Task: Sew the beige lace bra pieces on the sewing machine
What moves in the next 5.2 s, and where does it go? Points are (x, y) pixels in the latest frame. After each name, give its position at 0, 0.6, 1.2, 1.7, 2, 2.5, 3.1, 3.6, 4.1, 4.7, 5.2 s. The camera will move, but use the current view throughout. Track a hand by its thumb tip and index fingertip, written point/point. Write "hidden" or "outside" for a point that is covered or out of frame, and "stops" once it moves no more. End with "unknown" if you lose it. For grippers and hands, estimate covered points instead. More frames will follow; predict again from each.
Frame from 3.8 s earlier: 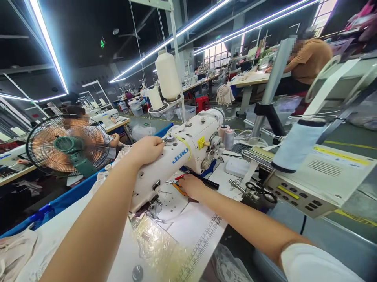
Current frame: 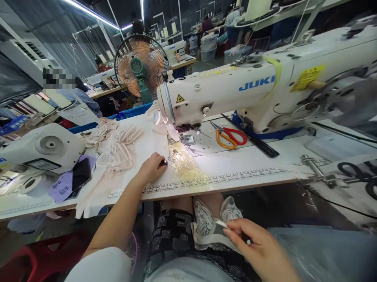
bobbin of white thread: (221, 224) (213, 220) (211, 219) hidden hidden hidden hidden hidden hidden hidden hidden
metal bobbin case: (164, 162) (209, 220) (210, 220) (214, 222) (215, 224) (213, 225) (214, 227) (206, 217) (208, 226) (209, 229) (209, 230)
left hand: (165, 166)/(166, 162) (212, 230)/(210, 215) (213, 228)/(214, 215) (212, 229)/(217, 216) (214, 231)/(219, 219) (213, 232)/(218, 219) (213, 234)/(219, 222) (207, 224)/(207, 211) (209, 232)/(214, 221) (209, 234)/(215, 223) (207, 231)/(208, 223)
right hand: (225, 229)/(224, 231) (220, 229)/(215, 223) (218, 233)/(211, 221) (217, 231)/(220, 236) (222, 229)/(224, 239) (225, 222)/(227, 232) (221, 225)/(219, 231) (221, 239)/(219, 247) (232, 232)/(224, 235) (228, 202)/(229, 211) (219, 222)/(221, 234)

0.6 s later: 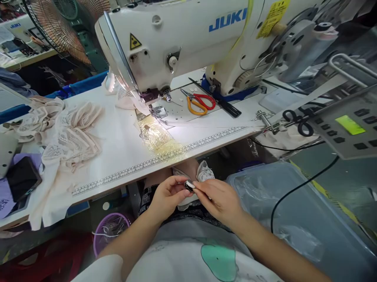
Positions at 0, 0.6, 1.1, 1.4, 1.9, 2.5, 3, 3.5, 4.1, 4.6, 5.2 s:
metal bobbin case: (187, 186) (188, 186) (191, 186) (193, 187) (191, 189) (192, 191) (184, 185) (187, 192) (188, 193) (188, 195) (191, 200)
left hand: (190, 194)/(188, 181) (191, 191)/(190, 180) (190, 192)/(193, 180) (192, 194)/(196, 182) (191, 194)/(195, 183) (191, 196)/(195, 185) (186, 189)/(184, 179) (188, 196)/(191, 185) (188, 198)/(192, 187) (186, 196)/(186, 189) (190, 203)/(189, 195)
right hand: (197, 190)/(192, 187) (196, 194)/(188, 186) (194, 193)/(197, 196) (198, 190)/(201, 197) (201, 183)/(203, 191) (197, 187)/(196, 192) (198, 198)/(197, 204) (208, 191)/(200, 195) (202, 166)/(203, 173) (196, 185)/(197, 194) (200, 173)/(202, 183)

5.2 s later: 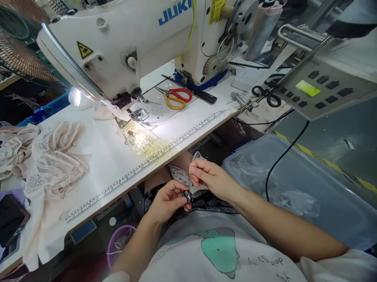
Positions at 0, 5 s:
left hand: (187, 199)/(186, 191) (127, 123)/(133, 125)
right hand: (188, 167)/(193, 176) (169, 150)/(170, 151)

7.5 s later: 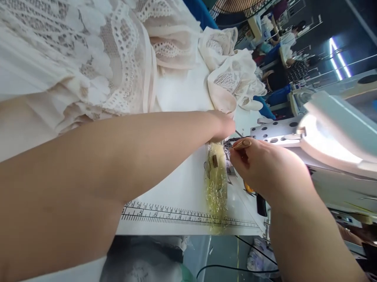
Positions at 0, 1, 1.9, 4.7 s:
red and yellow scissors: (249, 188) (249, 188) (249, 188) (241, 236)
wooden-handled awl: (242, 145) (254, 180) (264, 213) (248, 163)
left hand: (210, 138)/(218, 140) (219, 133)/(229, 131) (218, 127)/(220, 118) (218, 127)/(213, 130)
right hand: (233, 152)/(241, 161) (238, 172)/(236, 172) (254, 205)/(248, 203) (281, 258)/(218, 235)

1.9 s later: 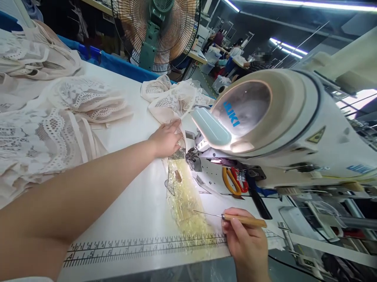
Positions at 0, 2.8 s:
red and yellow scissors: (234, 179) (231, 260)
wooden-handled awl: (242, 220) (216, 170)
left hand: (179, 147)/(181, 138) (179, 147)/(176, 150)
right hand: (231, 214)/(227, 213) (269, 275)/(206, 265)

